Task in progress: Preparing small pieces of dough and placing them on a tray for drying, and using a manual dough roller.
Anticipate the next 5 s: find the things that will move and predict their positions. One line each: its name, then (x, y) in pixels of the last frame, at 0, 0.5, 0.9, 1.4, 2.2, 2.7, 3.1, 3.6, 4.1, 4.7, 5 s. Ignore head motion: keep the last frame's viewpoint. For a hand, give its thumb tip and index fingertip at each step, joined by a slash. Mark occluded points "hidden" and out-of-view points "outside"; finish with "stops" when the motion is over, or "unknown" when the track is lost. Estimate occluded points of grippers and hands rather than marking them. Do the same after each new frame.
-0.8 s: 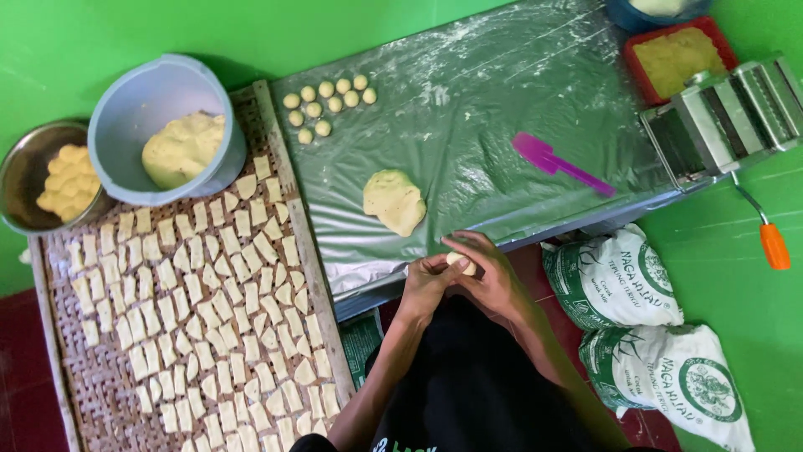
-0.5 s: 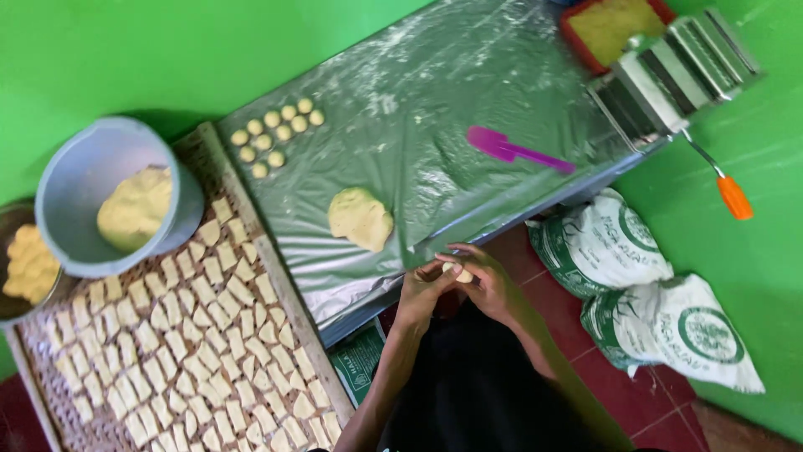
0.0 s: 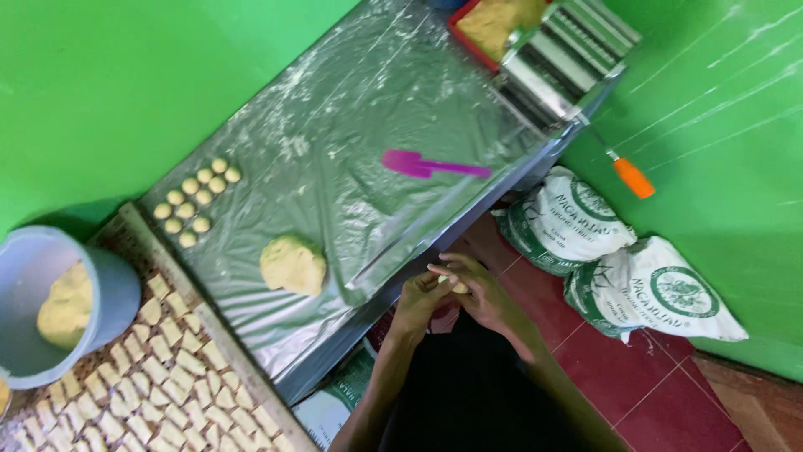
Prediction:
small piece of pale dough: (453, 284) (546, 236) (600, 221) (593, 164) (618, 71) (579, 39) (567, 44) (565, 41) (570, 53) (584, 62) (584, 62)
metal crank handle with orange grip: (624, 168) (624, 168) (624, 168) (624, 168) (624, 168) (623, 157) (623, 149) (623, 138) (634, 117) (594, 151) (604, 159)
left hand: (455, 281)/(453, 278) (542, 235)/(540, 232) (608, 224)/(590, 202) (596, 167)/(582, 149) (604, 67)/(599, 70) (573, 58)/(579, 18) (572, 46)/(572, 25) (578, 42)/(573, 26) (584, 53)/(579, 39) (565, 52)/(559, 45) (525, 111)/(539, 111)
right hand: (448, 289)/(430, 266) (556, 239)/(545, 218) (618, 220)/(615, 193) (617, 153)/(613, 132) (644, 39)/(642, 35) (576, 36)/(584, 23) (621, 23)/(632, 8) (622, 147)/(621, 139) (642, 119)/(643, 112) (584, 163)/(590, 184) (597, 182)/(600, 195)

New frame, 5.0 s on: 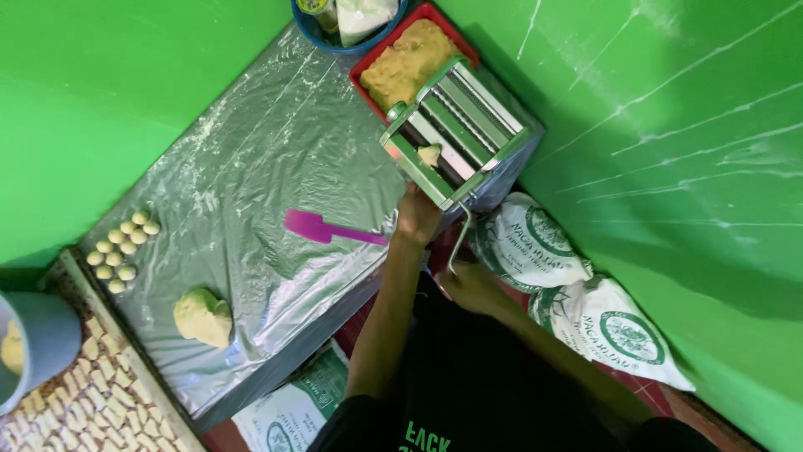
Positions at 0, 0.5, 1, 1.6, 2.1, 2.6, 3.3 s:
small piece of pale dough: (429, 154) (429, 154) (429, 154) (415, 177) (403, 188) (400, 189) (397, 194)
metal crank handle with orange grip: (455, 254) (501, 233) (489, 225) (447, 271) (502, 233) (479, 227) (468, 249)
left hand: (410, 179)/(431, 173) (416, 177)/(430, 172) (424, 177)/(432, 172) (407, 187)/(409, 183) (405, 193)/(406, 193) (403, 190)/(409, 190) (399, 191)/(400, 193)
right hand: (441, 281)/(453, 287) (499, 246)/(523, 257) (494, 221)/(499, 237) (430, 294)/(449, 311) (502, 242)/(531, 258) (483, 230)/(489, 244) (459, 272)/(478, 289)

